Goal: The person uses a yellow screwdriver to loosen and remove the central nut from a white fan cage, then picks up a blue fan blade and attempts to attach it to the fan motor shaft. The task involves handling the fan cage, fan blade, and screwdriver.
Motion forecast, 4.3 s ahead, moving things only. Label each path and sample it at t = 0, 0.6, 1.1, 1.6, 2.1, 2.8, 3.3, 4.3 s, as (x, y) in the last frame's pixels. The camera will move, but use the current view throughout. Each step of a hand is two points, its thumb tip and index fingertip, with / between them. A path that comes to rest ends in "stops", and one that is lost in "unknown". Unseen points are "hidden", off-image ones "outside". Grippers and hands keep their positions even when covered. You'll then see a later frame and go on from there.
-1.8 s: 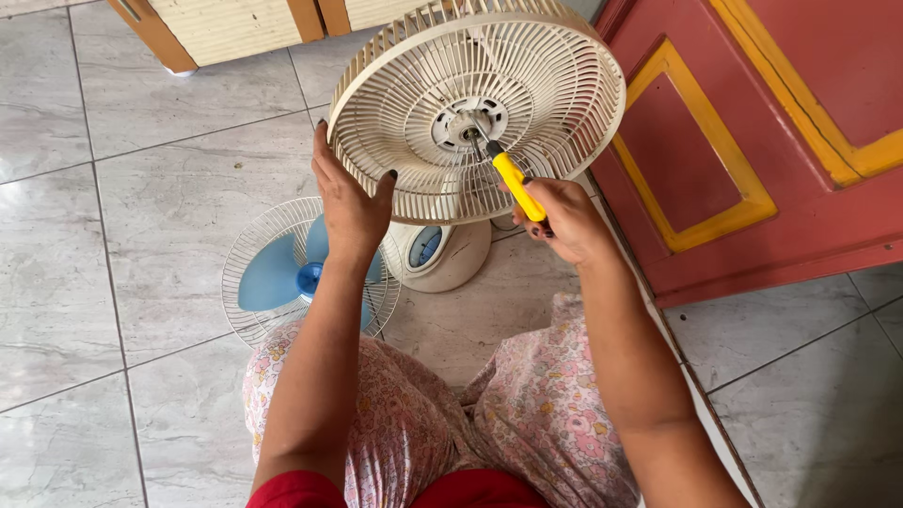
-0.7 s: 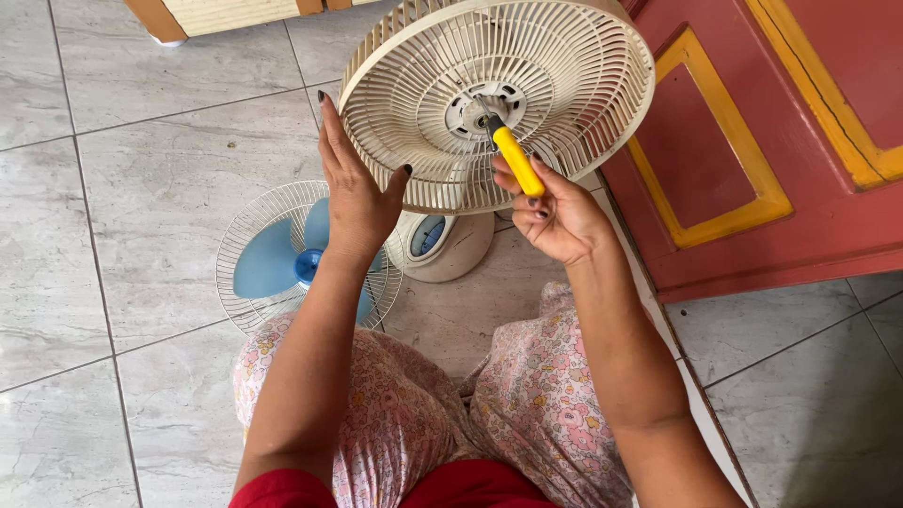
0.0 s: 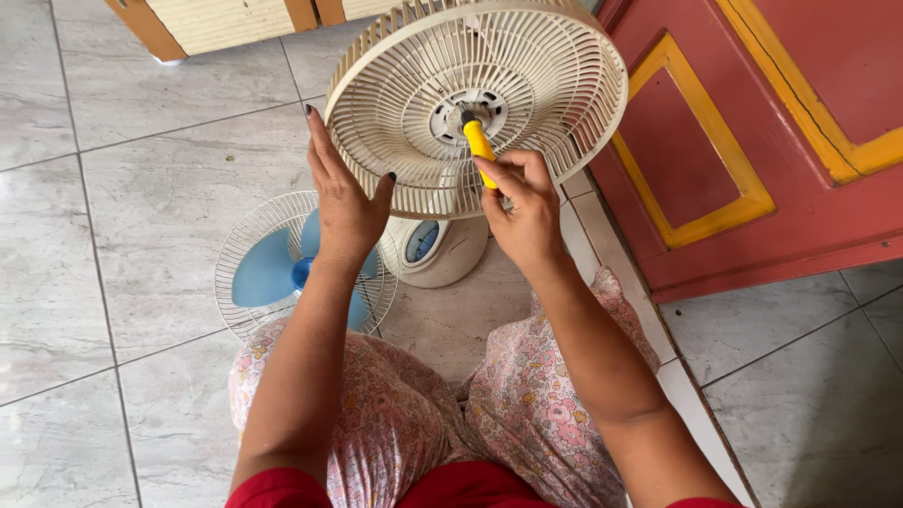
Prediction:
yellow screwdriver: (478, 144) (478, 149) (479, 151) (490, 143) (488, 138) (484, 140) (495, 137) (481, 136)
left hand: (389, 180)/(309, 116) (384, 179)/(305, 153) (416, 204)/(337, 188) (415, 153)/(414, 138) (407, 146)/(417, 135) (403, 147)/(410, 138) stops
right hand: (487, 187)/(478, 156) (489, 186)/(473, 178) (481, 188)/(489, 149) (507, 173)/(519, 162) (501, 176)/(514, 167) (499, 176)/(499, 159) (529, 161)/(510, 162) (504, 162)/(502, 140)

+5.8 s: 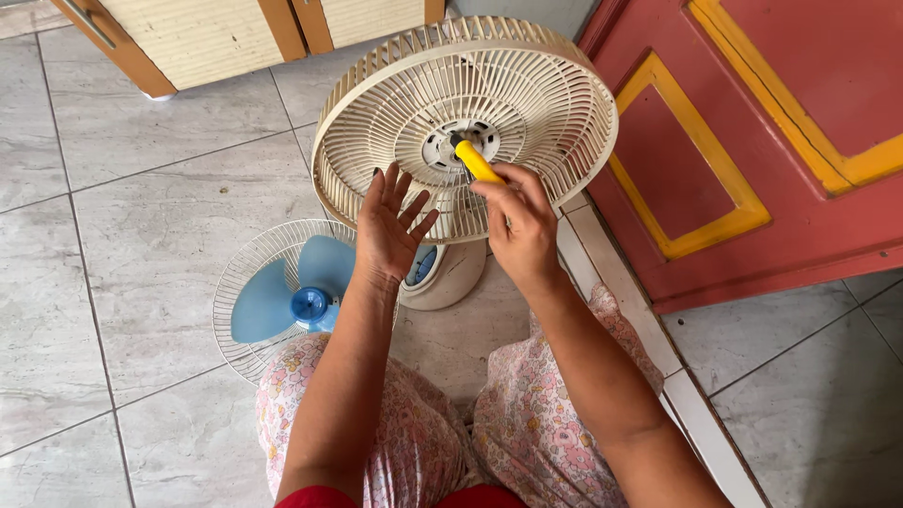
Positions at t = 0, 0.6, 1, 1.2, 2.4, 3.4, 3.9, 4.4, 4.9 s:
yellow screwdriver: (473, 159) (476, 157) (478, 169) (492, 181) (519, 175) (490, 171) stops
right hand: (486, 193)/(479, 177) (493, 191)/(482, 176) (484, 186)/(491, 163) (505, 199)/(510, 181) (552, 186)/(554, 190) (499, 206)/(508, 181) (512, 186)/(508, 178) (503, 181)/(496, 167) (489, 197)/(496, 168)

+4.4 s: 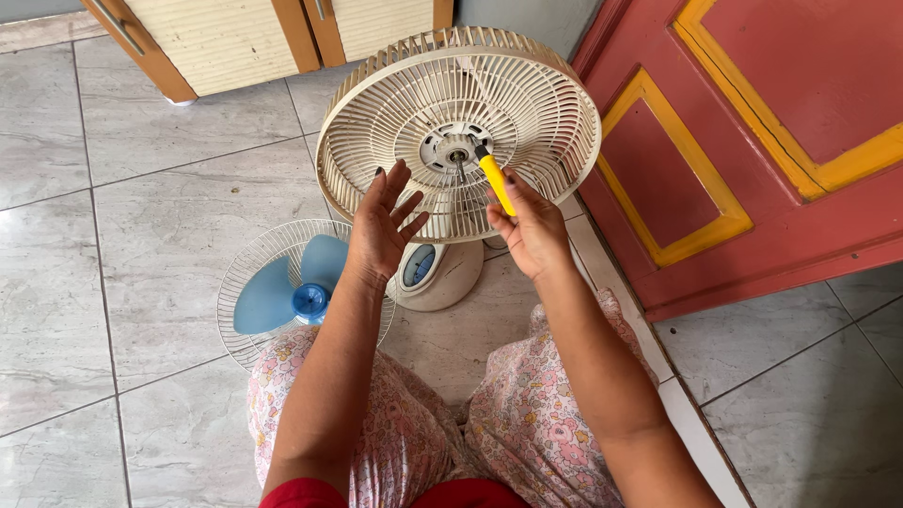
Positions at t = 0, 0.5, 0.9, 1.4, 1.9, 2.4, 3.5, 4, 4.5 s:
yellow screwdriver: (492, 174) (491, 172) (484, 175) (485, 178) (511, 225) (467, 213) (469, 191) stops
left hand: (381, 175)/(401, 164) (381, 174)/(403, 165) (380, 175)/(403, 164) (379, 172)/(402, 163) (387, 175)/(392, 156) (413, 168)/(408, 151) (390, 159)/(399, 152) (396, 160)/(400, 159) (403, 196)/(388, 155)
right hand: (507, 183)/(500, 172) (493, 199)/(500, 173) (488, 206)/(503, 172) (503, 192)/(486, 192) (517, 248)/(511, 236) (472, 237)/(470, 223) (474, 204)/(466, 208) (475, 199)/(459, 211) (481, 203)/(461, 210)

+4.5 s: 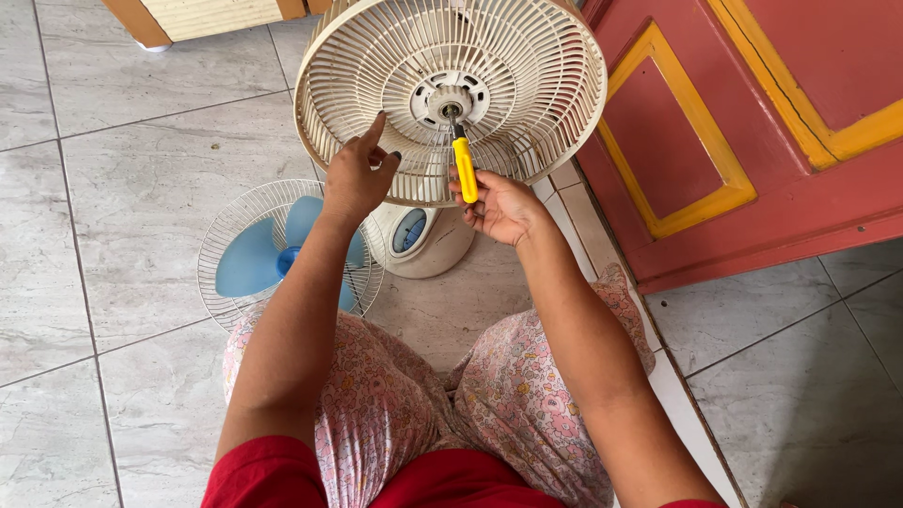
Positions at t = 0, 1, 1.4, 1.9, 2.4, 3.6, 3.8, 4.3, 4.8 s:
yellow screwdriver: (463, 159) (453, 163) (460, 158) (459, 154) (457, 153) (488, 142) (478, 136) (481, 145) (479, 138)
left hand: (395, 158)/(379, 113) (415, 172)/(407, 134) (415, 170)/(412, 136) (419, 169)/(419, 136) (418, 165)/(417, 133) (431, 164)/(420, 113) stops
right hand: (477, 167)/(456, 174) (461, 173)/(450, 176) (468, 165)/(456, 172) (470, 164)/(454, 171) (469, 167)/(454, 171) (506, 157)/(494, 155) (485, 159)/(486, 143) (495, 161)/(476, 157) (498, 160)/(489, 141)

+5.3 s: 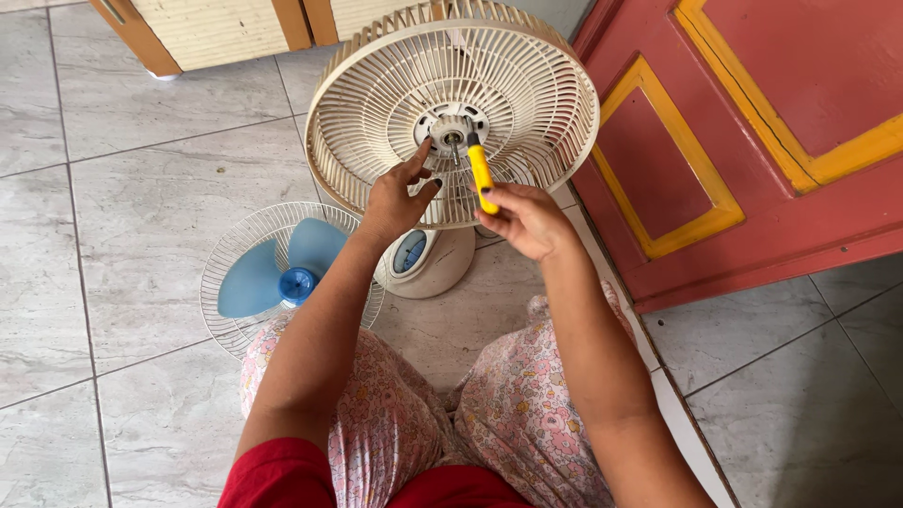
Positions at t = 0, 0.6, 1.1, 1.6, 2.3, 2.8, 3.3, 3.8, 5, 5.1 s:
yellow screwdriver: (480, 167) (493, 169) (473, 157) (476, 149) (474, 144) (478, 146) (476, 148) (488, 193) (458, 203) (460, 207)
white plastic fan cage: (451, 126) (451, 126) (451, 126) (451, 126) (451, 126) (451, 126) (451, 126) (451, 126) (458, 148) (457, 146)
left hand: (438, 189)/(428, 139) (439, 185)/(429, 136) (440, 187)/(428, 138) (439, 186)/(428, 139) (438, 185)/(428, 140) (437, 186)/(427, 142) (438, 186)/(429, 141) (428, 187)/(418, 146) (415, 192)/(390, 136) (415, 192)/(391, 136)
right hand: (485, 192)/(477, 188) (508, 190)/(511, 169) (469, 176)/(475, 151) (478, 170)/(481, 132) (485, 169)/(492, 149) (483, 176)/(471, 166) (502, 150)/(481, 159) (506, 212)/(492, 204) (461, 224)/(455, 206) (461, 226)/(458, 209)

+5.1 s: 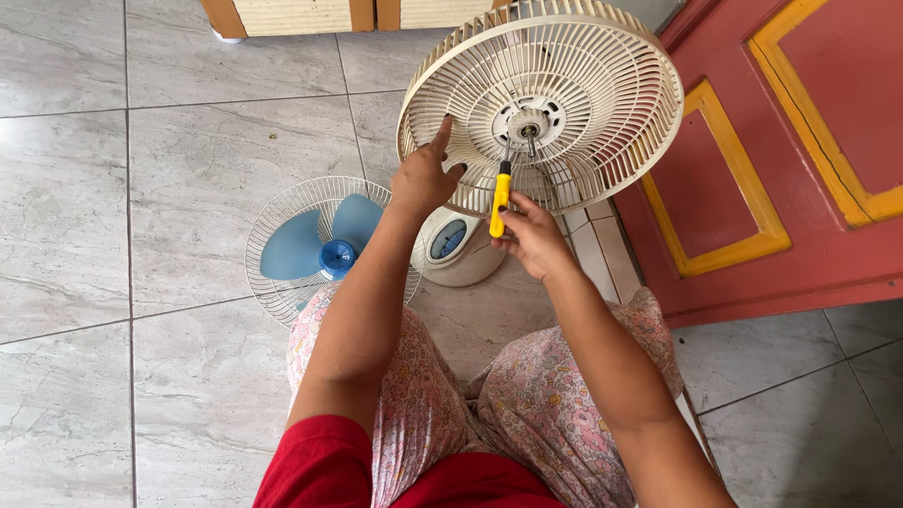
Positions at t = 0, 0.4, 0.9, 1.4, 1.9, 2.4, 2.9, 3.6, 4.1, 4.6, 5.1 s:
yellow screwdriver: (501, 193) (500, 185) (504, 190) (505, 187) (503, 182) (508, 196) (504, 196) (507, 172) (497, 166) (531, 199) (521, 178)
left hand: (461, 172)/(446, 114) (461, 171)/(447, 112) (462, 169)/(449, 114) (462, 174)/(450, 119) (466, 175)/(457, 129) (469, 170)/(463, 134) (468, 171)/(461, 129) (469, 173)/(460, 128) (466, 177)/(453, 127) (468, 171)/(455, 130) (474, 181)/(466, 138)
right hand: (501, 212)/(498, 195) (502, 202)/(486, 188) (503, 201)/(495, 206) (497, 198)/(498, 203) (489, 212)/(507, 195) (500, 219)/(494, 222) (502, 216)/(491, 220) (506, 182)/(491, 182) (499, 177)/(491, 180) (531, 218)/(518, 215) (518, 193)/(507, 191)

